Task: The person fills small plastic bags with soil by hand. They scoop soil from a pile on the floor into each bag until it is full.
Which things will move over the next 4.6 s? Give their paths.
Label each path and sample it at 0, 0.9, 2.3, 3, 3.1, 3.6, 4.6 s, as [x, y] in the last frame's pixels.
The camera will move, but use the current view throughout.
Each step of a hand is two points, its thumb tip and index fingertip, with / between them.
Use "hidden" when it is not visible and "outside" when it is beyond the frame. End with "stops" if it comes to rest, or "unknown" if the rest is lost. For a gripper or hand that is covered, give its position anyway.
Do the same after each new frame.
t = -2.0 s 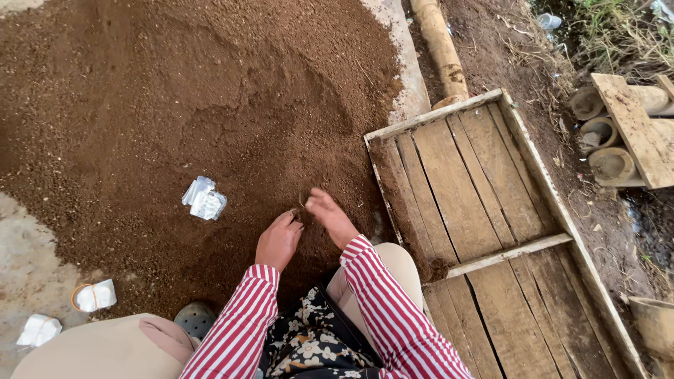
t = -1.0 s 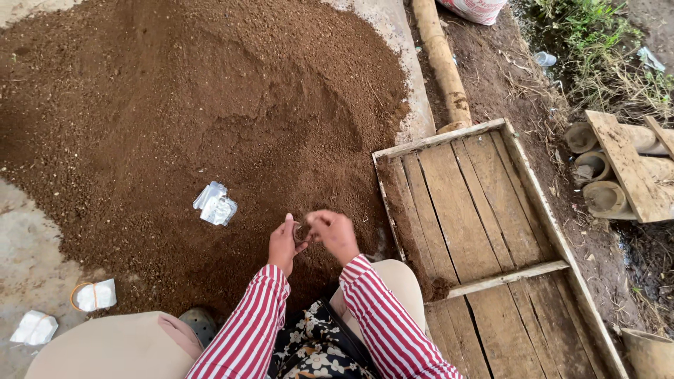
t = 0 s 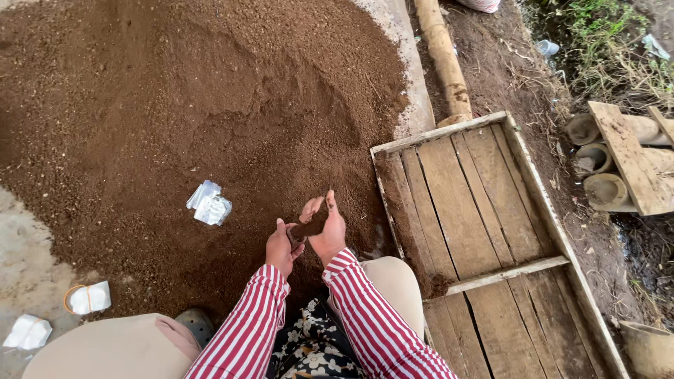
small plastic soil bag: [295, 235] [294, 225] hidden [438, 274] stops
small plastic soil bag: hidden hidden hidden [325, 254] [319, 254] [313, 244] [295, 236]
left hand: [279, 220]/[297, 226] [263, 215]/[283, 207] [331, 278]/[329, 268] [319, 252]/[320, 251] [316, 249]/[316, 243] [305, 235]/[308, 238] [295, 241]/[292, 243]
right hand: [334, 188]/[317, 211] [300, 224]/[296, 215] [415, 267]/[424, 268] [328, 250]/[328, 244] [318, 245]/[318, 245] [314, 227]/[310, 231] [324, 206]/[315, 206]

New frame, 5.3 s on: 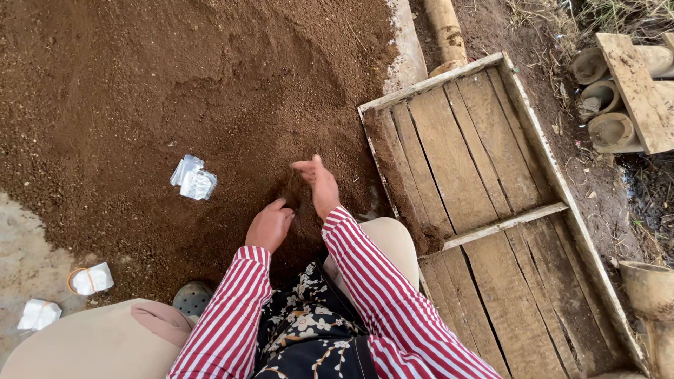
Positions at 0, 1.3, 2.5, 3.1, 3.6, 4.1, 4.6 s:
small plastic soil bag: [290, 205] [281, 200] [283, 212] [270, 206] [433, 208] [425, 229] hidden
left hand: [292, 217]/[293, 215] [270, 195]/[274, 189] [270, 200]/[281, 203] [245, 199]/[263, 186] [250, 192]/[251, 183] [232, 196]/[227, 189] [213, 206]/[192, 203]
right hand: [319, 158]/[299, 169] [289, 201]/[285, 192] [309, 162]/[295, 192] [275, 212]/[275, 196] [425, 205]/[420, 203] [423, 231]/[421, 225] [437, 256]/[417, 222]

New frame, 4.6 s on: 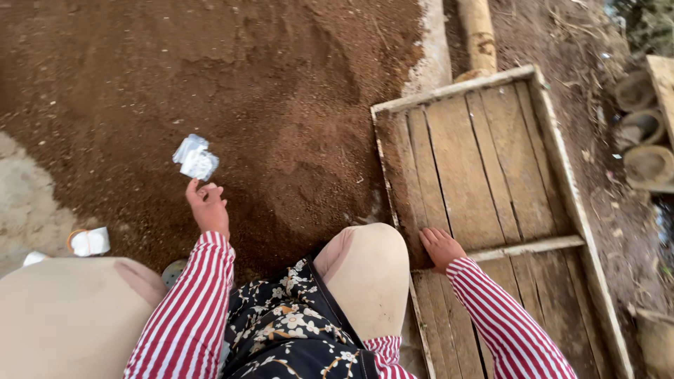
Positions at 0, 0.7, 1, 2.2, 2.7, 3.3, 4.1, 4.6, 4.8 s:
small plastic soil bag: hidden hidden [192, 173] [286, 206] [285, 218] [288, 214] [302, 219] [281, 194] [286, 197]
small plastic soil bag: hidden hidden hidden [285, 199] [312, 212] [304, 222] stops
left hand: [214, 188]/[195, 182] [199, 165]/[194, 177] [193, 171]/[192, 185] [289, 211]/[288, 201] [284, 218]/[284, 213] [289, 216]/[291, 211] [296, 209]/[298, 216] [280, 206]/[283, 208] [284, 205]/[286, 207]
right hand: [436, 272]/[420, 233] [434, 274]/[424, 237] [436, 284]/[424, 236] [301, 196]/[305, 188] [316, 200]/[321, 195] [295, 212]/[294, 211] [301, 201]/[295, 205] [308, 166]/[312, 163] [313, 152]/[303, 148]

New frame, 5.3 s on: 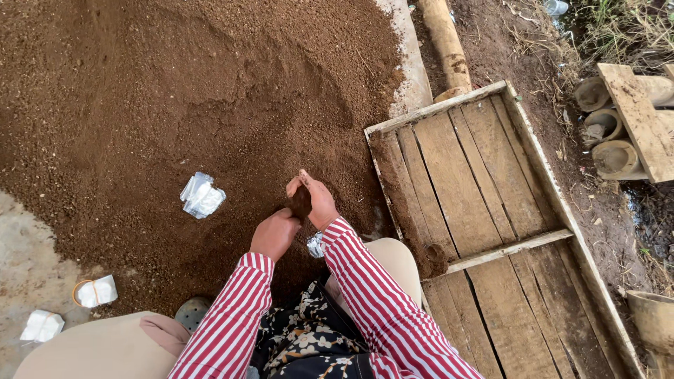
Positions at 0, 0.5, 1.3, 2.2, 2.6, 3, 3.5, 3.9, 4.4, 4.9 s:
small plastic soil bag: [294, 215] [285, 209] [300, 213] [260, 222] [273, 227] [274, 227] [291, 216] [434, 224] [433, 244] hidden
left hand: [299, 226]/[295, 233] [291, 222]/[289, 218] [300, 221]/[300, 219] [252, 204]/[273, 209] [265, 204]/[286, 211] [265, 203]/[283, 213] [262, 201]/[279, 197] [248, 204]/[259, 199] [234, 211]/[242, 207] [235, 211]/[240, 208]
right hand: [305, 172]/[291, 192] [326, 189]/[314, 190] [297, 205]/[296, 196] [307, 192]/[296, 195] [317, 172]/[297, 199] [282, 198]/[279, 185] [297, 211]/[295, 202] [425, 225]/[421, 222] [425, 247]/[420, 235] [440, 280]/[425, 238]

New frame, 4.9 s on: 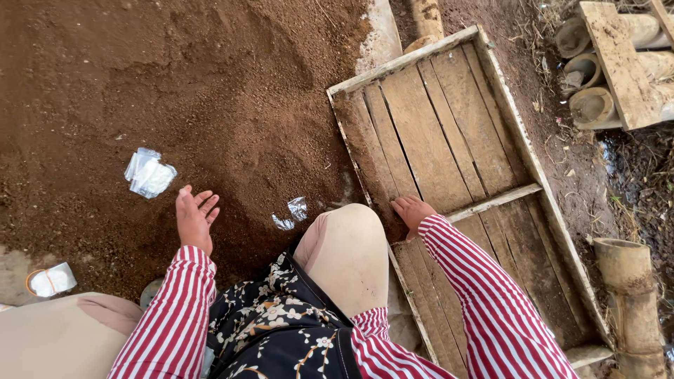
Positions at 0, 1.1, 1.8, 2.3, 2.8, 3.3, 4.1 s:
small plastic soil bag: [297, 208] [285, 210] [266, 208] [260, 210] [258, 215] [267, 214] [245, 200]
left hand: [180, 190]/[189, 187] [268, 219]/[259, 195] [260, 201]/[261, 198] [258, 201]/[261, 210] [264, 212]/[253, 216] [259, 205]/[262, 209] [247, 208]/[246, 210]
right hand: [408, 244]/[394, 204] [290, 206]/[291, 204] [268, 199]/[266, 199] [262, 194]/[260, 199] [257, 189]/[248, 200] [262, 197]/[261, 201] [272, 148]/[265, 150]

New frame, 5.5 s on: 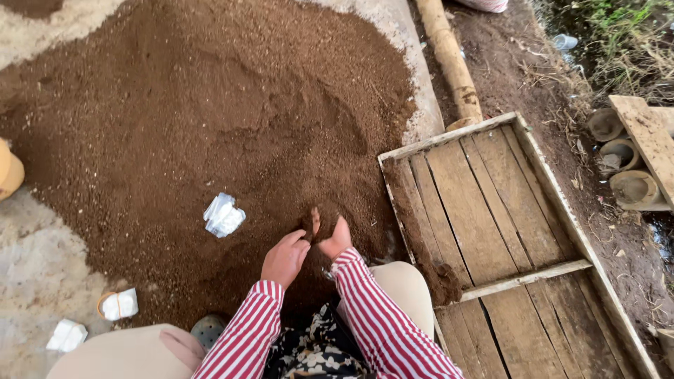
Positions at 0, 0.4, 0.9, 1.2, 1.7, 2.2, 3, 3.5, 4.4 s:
small plastic soil bag: [306, 239] [309, 241] [311, 239] [318, 240] [288, 248] [296, 248] [365, 229] [445, 261] [441, 266]
left hand: [308, 249]/[307, 248] [317, 249]/[315, 247] [316, 247]/[316, 244] [315, 246]/[317, 238] [272, 230]/[292, 234] [282, 230]/[305, 239] [298, 223]/[308, 221] [279, 230]/[282, 225] [295, 247]/[302, 244]
right hand: [329, 207]/[319, 208] [335, 190]/[320, 210] [316, 211]/[314, 201] [313, 234]/[309, 228] [334, 236]/[331, 240] [333, 201]/[315, 229] [366, 234]/[358, 228] [439, 262]/[440, 263] [326, 278]/[330, 268]

